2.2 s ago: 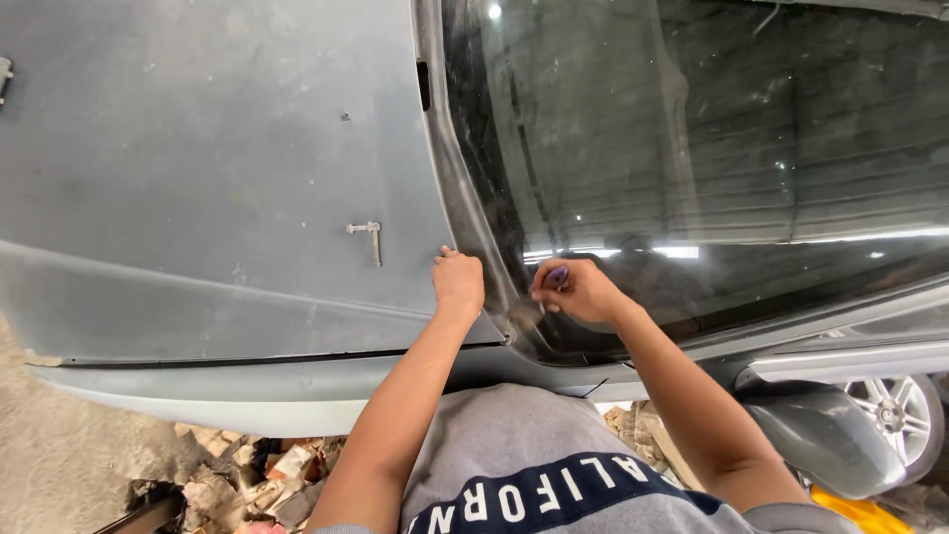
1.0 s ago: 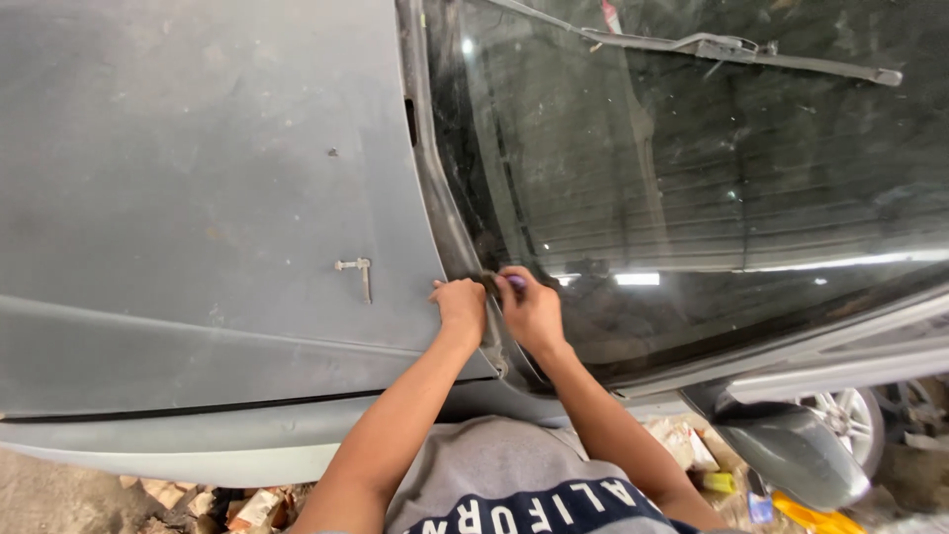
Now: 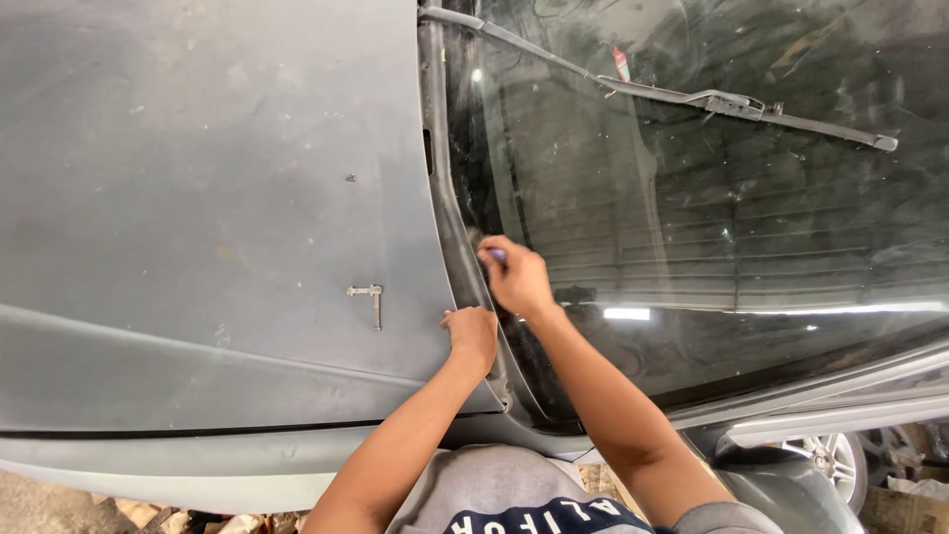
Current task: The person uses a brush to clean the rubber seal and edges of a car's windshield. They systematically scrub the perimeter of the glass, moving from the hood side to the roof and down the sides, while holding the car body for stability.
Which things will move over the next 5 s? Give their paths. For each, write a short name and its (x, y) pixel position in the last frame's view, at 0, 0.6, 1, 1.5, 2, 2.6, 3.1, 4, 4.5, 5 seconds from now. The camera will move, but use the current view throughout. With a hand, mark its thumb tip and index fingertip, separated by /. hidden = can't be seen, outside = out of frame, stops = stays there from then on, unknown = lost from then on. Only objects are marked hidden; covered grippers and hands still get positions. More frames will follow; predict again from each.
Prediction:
purple-handled paintbrush: (483, 248) (580, 228) (559, 231) (606, 212) (608, 207) (604, 184) (584, 188) (569, 193) (558, 186) (550, 177)
left hand: (466, 336)/(469, 330) (471, 341)/(475, 334) (472, 340)/(475, 334) (472, 308)/(475, 309) (459, 324)/(456, 255) (467, 320)/(459, 261) (469, 320)/(460, 261) (505, 294)/(497, 236) (521, 284)/(508, 231) (519, 283)/(507, 231)
right hand: (482, 255)/(480, 250) (576, 239)/(572, 234) (566, 239)/(561, 232) (619, 217)/(615, 206) (621, 201)/(619, 193) (611, 177)/(609, 180) (588, 177)/(589, 179) (575, 178)/(575, 181) (562, 174)/(564, 179) (554, 166)/(553, 168)

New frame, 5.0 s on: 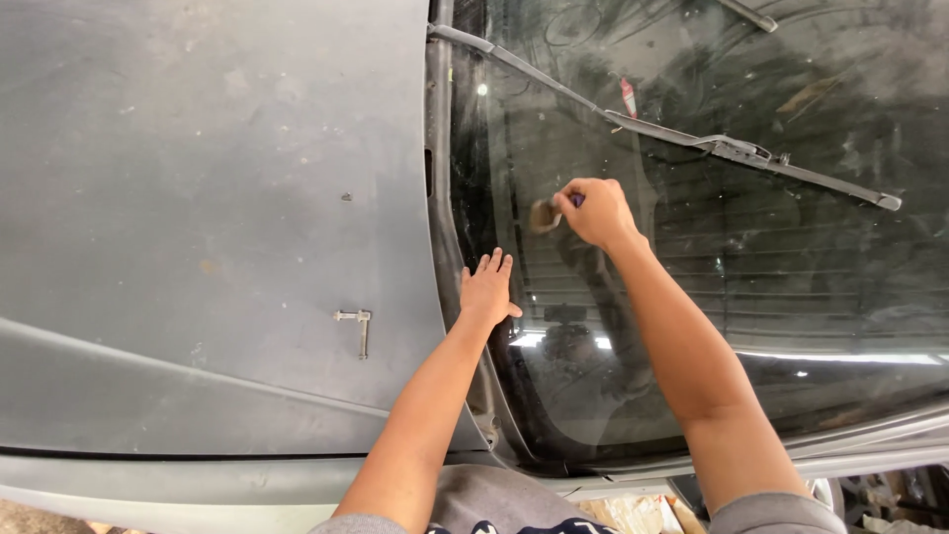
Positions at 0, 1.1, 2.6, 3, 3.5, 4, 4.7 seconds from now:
purple-handled paintbrush: (556, 211) (542, 206) (538, 192) (518, 195) (502, 203) (493, 200) (480, 129)
left hand: (516, 315)/(507, 260) (517, 315)/(508, 260) (511, 304)/(506, 267) (510, 307)/(506, 270) (510, 306)/(506, 271) (512, 304)/(510, 272) (460, 261)/(456, 249)
right hand: (561, 200)/(560, 202) (544, 189)/(547, 192) (543, 179)/(543, 184) (522, 184)/(522, 186) (505, 186)/(507, 187) (492, 185)/(495, 186) (487, 135)/(480, 126)

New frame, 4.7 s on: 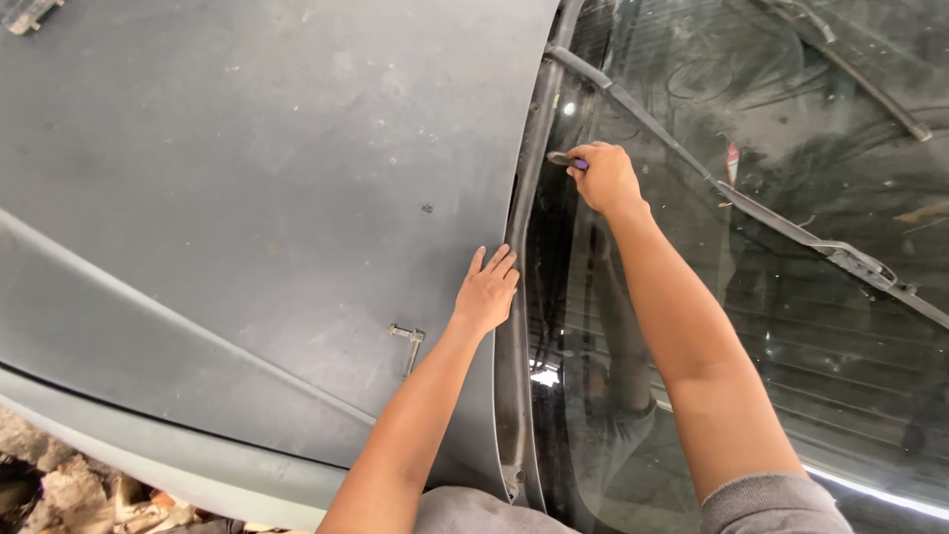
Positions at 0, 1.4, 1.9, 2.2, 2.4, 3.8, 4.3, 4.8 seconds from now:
purple-handled paintbrush: (568, 160) (583, 320) (631, 304) (590, 484) (694, 338) (626, 468) (612, 496) (598, 525)
left hand: (511, 291)/(511, 278) (509, 296)/(513, 287) (503, 328)/(513, 319) (501, 344)/(512, 333) (496, 355)/(506, 343) (503, 445)/(495, 410) (501, 440)/(492, 400) (499, 437)/(493, 400)
right hand: (573, 169)/(569, 158) (583, 335)/(583, 325) (619, 334)/(625, 331) (591, 498)/(591, 490) (684, 348)/(682, 324) (646, 458)/(645, 453) (636, 470)/(631, 466) (595, 511)/(592, 500)

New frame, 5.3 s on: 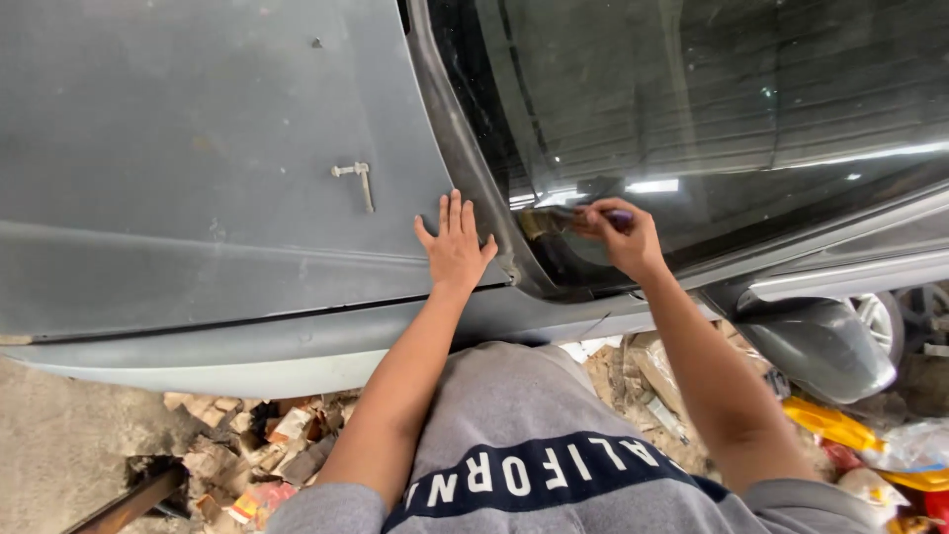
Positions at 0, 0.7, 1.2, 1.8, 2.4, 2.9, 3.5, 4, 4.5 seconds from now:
purple-handled paintbrush: (572, 218) (555, 257) (553, 249) (549, 209) (555, 214) (534, 177) (523, 148) outside (541, 189)
left hand: (487, 236)/(468, 203) (488, 237)/(470, 202) (486, 232)/(472, 203) (485, 226)/(475, 199) (479, 214)/(471, 184) (467, 176)/(465, 145) (463, 161)/(455, 129) (457, 140)/(444, 111) (456, 136)/(445, 105)
right hand: (581, 213)/(579, 211) (543, 260)/(540, 257) (548, 239)/(544, 240) (554, 211)/(550, 202) (550, 204)/(555, 195) (531, 175)/(536, 173) (528, 141)/(535, 141) outside (545, 188)/(534, 185)

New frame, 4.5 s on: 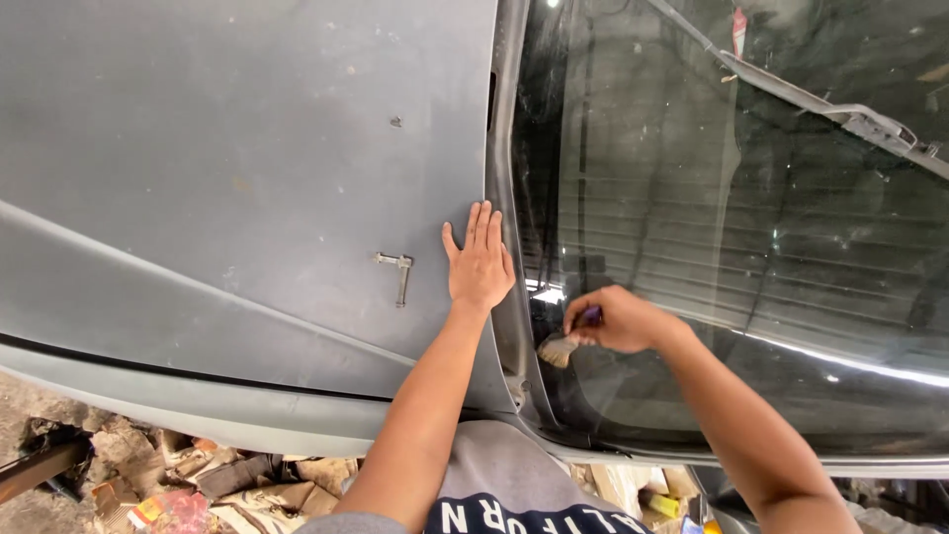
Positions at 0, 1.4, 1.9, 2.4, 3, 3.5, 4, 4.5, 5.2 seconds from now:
purple-handled paintbrush: (569, 338) (523, 112) (559, 123) (569, 34) outside outside (544, 13) outside (535, 124)
left hand: (499, 247)/(497, 214) (509, 250)/(505, 211) (506, 251)/(504, 214) (500, 248)/(498, 213) (504, 242)/(489, 202) (503, 23)/(490, 2) outside outside (481, 141)/(495, 116)
right hand: (574, 339)/(564, 332) (525, 112)/(520, 100) (570, 119)/(566, 119) (577, 35)/(576, 34) outside outside (535, 23)/(531, 19) outside (528, 137)/(530, 135)

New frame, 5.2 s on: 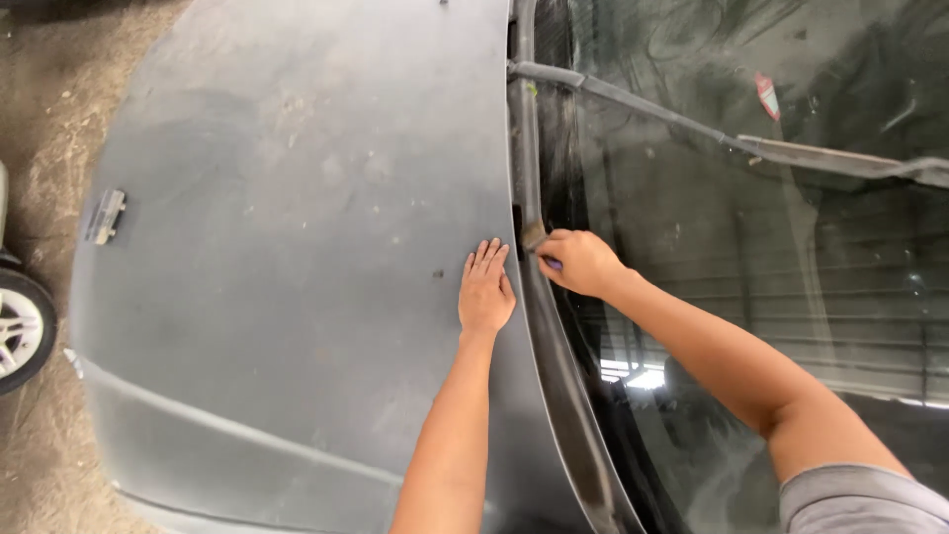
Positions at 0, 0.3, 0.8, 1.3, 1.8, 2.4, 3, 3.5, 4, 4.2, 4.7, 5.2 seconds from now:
purple-handled paintbrush: (543, 248) (605, 373) (581, 405) (586, 427) (596, 461) (589, 463) (575, 399) (592, 428) (592, 461) (577, 443) (574, 423) (573, 414)
left hand: (498, 273)/(505, 248) (501, 325)/(510, 306) (520, 416)/(523, 391) (522, 417)/(524, 392) (522, 417)/(525, 392) (523, 417)/(526, 393) (523, 415)/(526, 394) (526, 413)/(528, 391) (527, 410)/(528, 388) (528, 412)/(529, 390) (524, 415)/(528, 392) (522, 417)/(525, 395)
right hand: (539, 261)/(542, 257) (606, 366)/(601, 361) (589, 404)/(582, 395) (593, 419)/(586, 408) (597, 445)/(593, 444) (585, 465)/(579, 457) (581, 403)/(574, 396) (589, 425)/(579, 417) (593, 459)/(582, 455) (570, 435)/(564, 430) (565, 418)/(562, 409) (565, 415)/(566, 395)

